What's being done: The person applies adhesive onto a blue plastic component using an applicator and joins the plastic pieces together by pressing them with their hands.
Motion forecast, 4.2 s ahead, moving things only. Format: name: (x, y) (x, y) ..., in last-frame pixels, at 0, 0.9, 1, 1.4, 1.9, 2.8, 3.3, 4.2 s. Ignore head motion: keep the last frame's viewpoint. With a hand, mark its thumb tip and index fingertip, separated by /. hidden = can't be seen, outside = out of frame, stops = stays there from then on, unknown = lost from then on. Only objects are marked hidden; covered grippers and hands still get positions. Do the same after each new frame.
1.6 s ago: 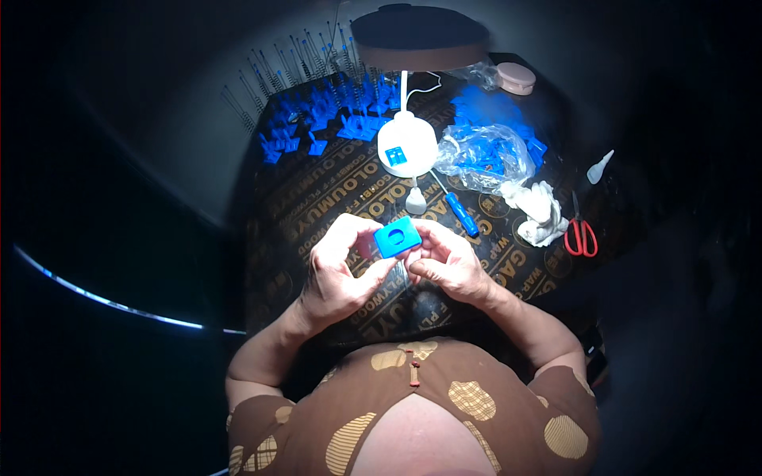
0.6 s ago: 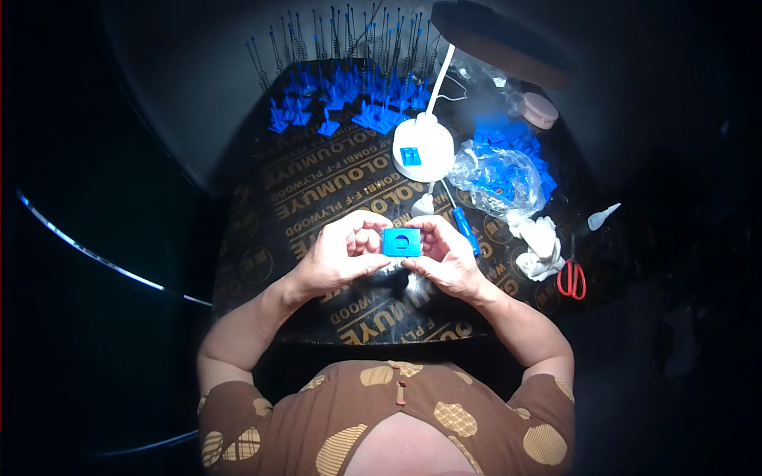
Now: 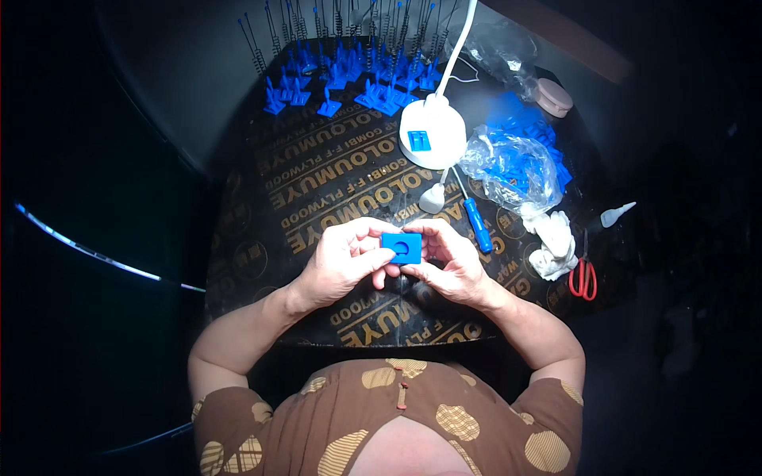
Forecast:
left hand: (388, 253)/(398, 236) (384, 249)/(393, 234) (385, 250)/(394, 234) (385, 250)/(394, 234) (387, 255)/(393, 233) (387, 254)/(396, 225) (382, 251)/(380, 247) (382, 253)/(379, 249)
right hand: (407, 266)/(406, 228) (412, 266)/(405, 229) (412, 264)/(404, 229) (412, 266)/(404, 228) (410, 255)/(400, 234) (407, 256)/(389, 245) (407, 251)/(391, 241) (408, 249)/(392, 237)

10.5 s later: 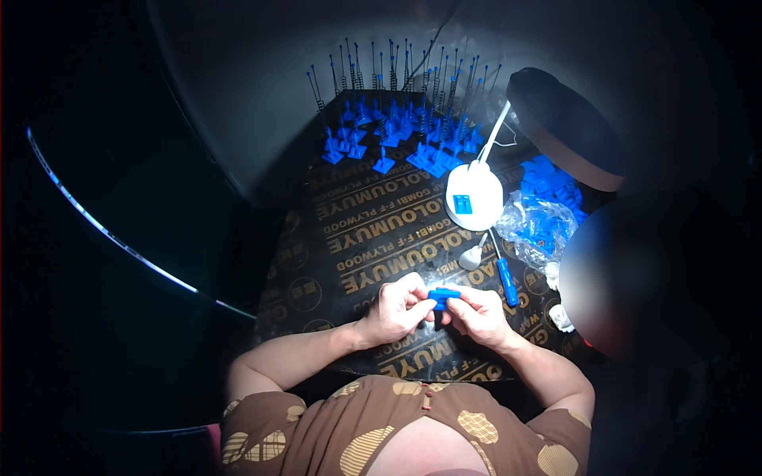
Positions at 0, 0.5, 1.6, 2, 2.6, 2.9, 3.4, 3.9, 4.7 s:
blue plastic base with spring and rod: (333, 156) (333, 156) (332, 151) (333, 161) (334, 179) stops
left hand: (430, 303)/(427, 300) (408, 275)/(407, 275) (352, 175)/(339, 154) unknown

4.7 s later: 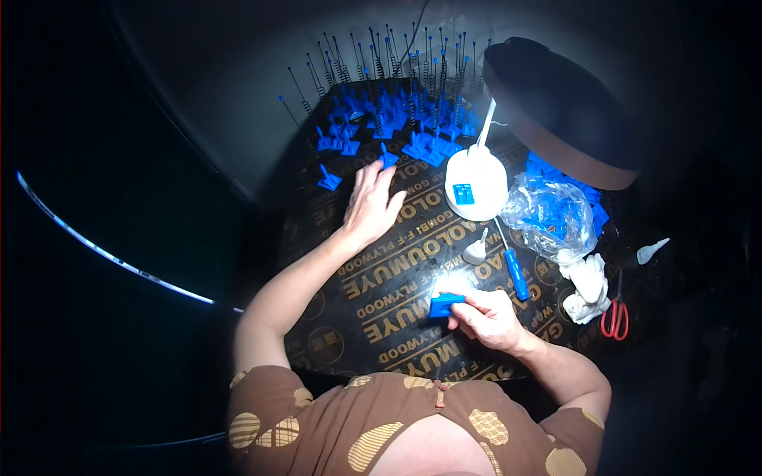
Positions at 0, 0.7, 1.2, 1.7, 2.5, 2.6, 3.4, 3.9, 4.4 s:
blue plastic base with round recess: (446, 305) (444, 304) (443, 306) (443, 306) (444, 306) (443, 306) (443, 306) (450, 286) (455, 283)
blue plastic base with spring and rod: (329, 181) (336, 179) (363, 162) (373, 160) (379, 149) (378, 149) (376, 158) stops
left hand: (397, 193)/(385, 167) (339, 172)/(331, 173) (363, 155)/(361, 150) (385, 169)/(361, 153) (400, 159)/(373, 150) (401, 159)/(373, 150) (388, 162)/(355, 153) (420, 232)/(430, 242) (441, 285)/(445, 270)
right hand: (455, 309)/(440, 297) (453, 306)/(439, 296) (454, 308)/(438, 297) (454, 307)/(438, 298) (454, 308)/(438, 297) (454, 308)/(438, 297) (454, 309)/(438, 297) (461, 289)/(445, 278) (464, 288)/(448, 283)

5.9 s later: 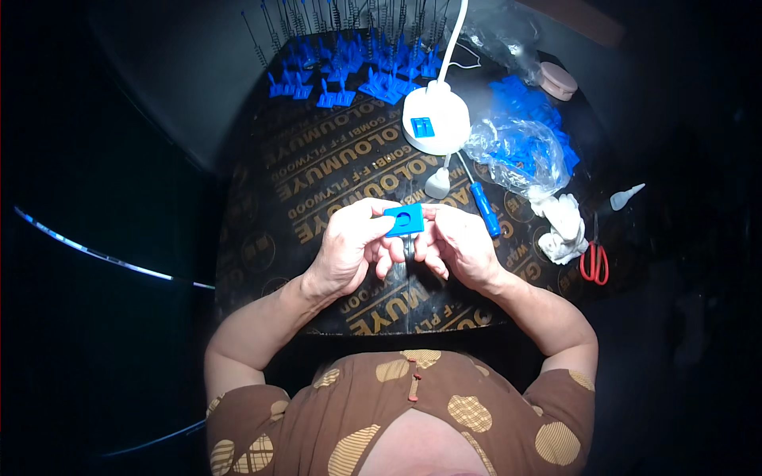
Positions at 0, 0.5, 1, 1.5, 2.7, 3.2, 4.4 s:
left hand: (385, 217)/(400, 214) (397, 228)/(405, 217) (394, 225)/(404, 220) (394, 227)/(402, 217) (397, 237)/(402, 214) (397, 236)/(402, 225) (384, 223)/(394, 224)
right hand: (445, 211)/(413, 214) (424, 229)/(409, 212) (422, 236)/(412, 213) (420, 233)/(408, 212) (425, 223)/(415, 226) (427, 220)/(418, 222) (431, 216)/(428, 234)

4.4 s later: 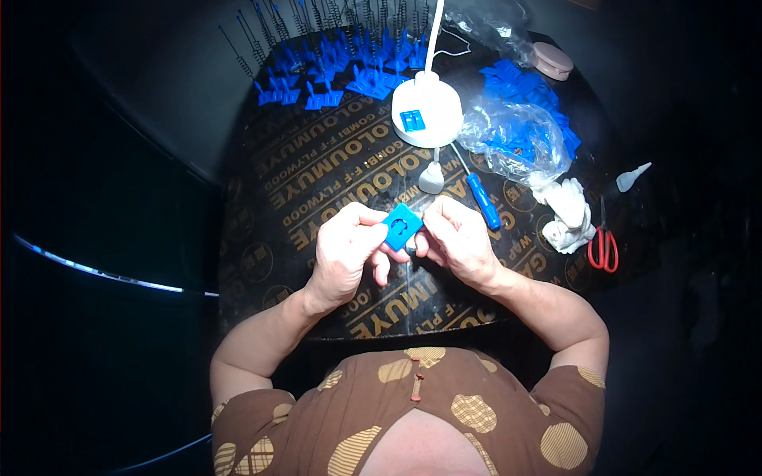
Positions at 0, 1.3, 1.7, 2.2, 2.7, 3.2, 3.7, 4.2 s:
right hand: (425, 213)/(424, 232) (420, 217)/(412, 223) (420, 220)/(414, 224) (420, 223)/(413, 225) (421, 222)/(416, 225) (421, 226)/(413, 231) (423, 227)/(415, 233) (417, 233)/(412, 236)

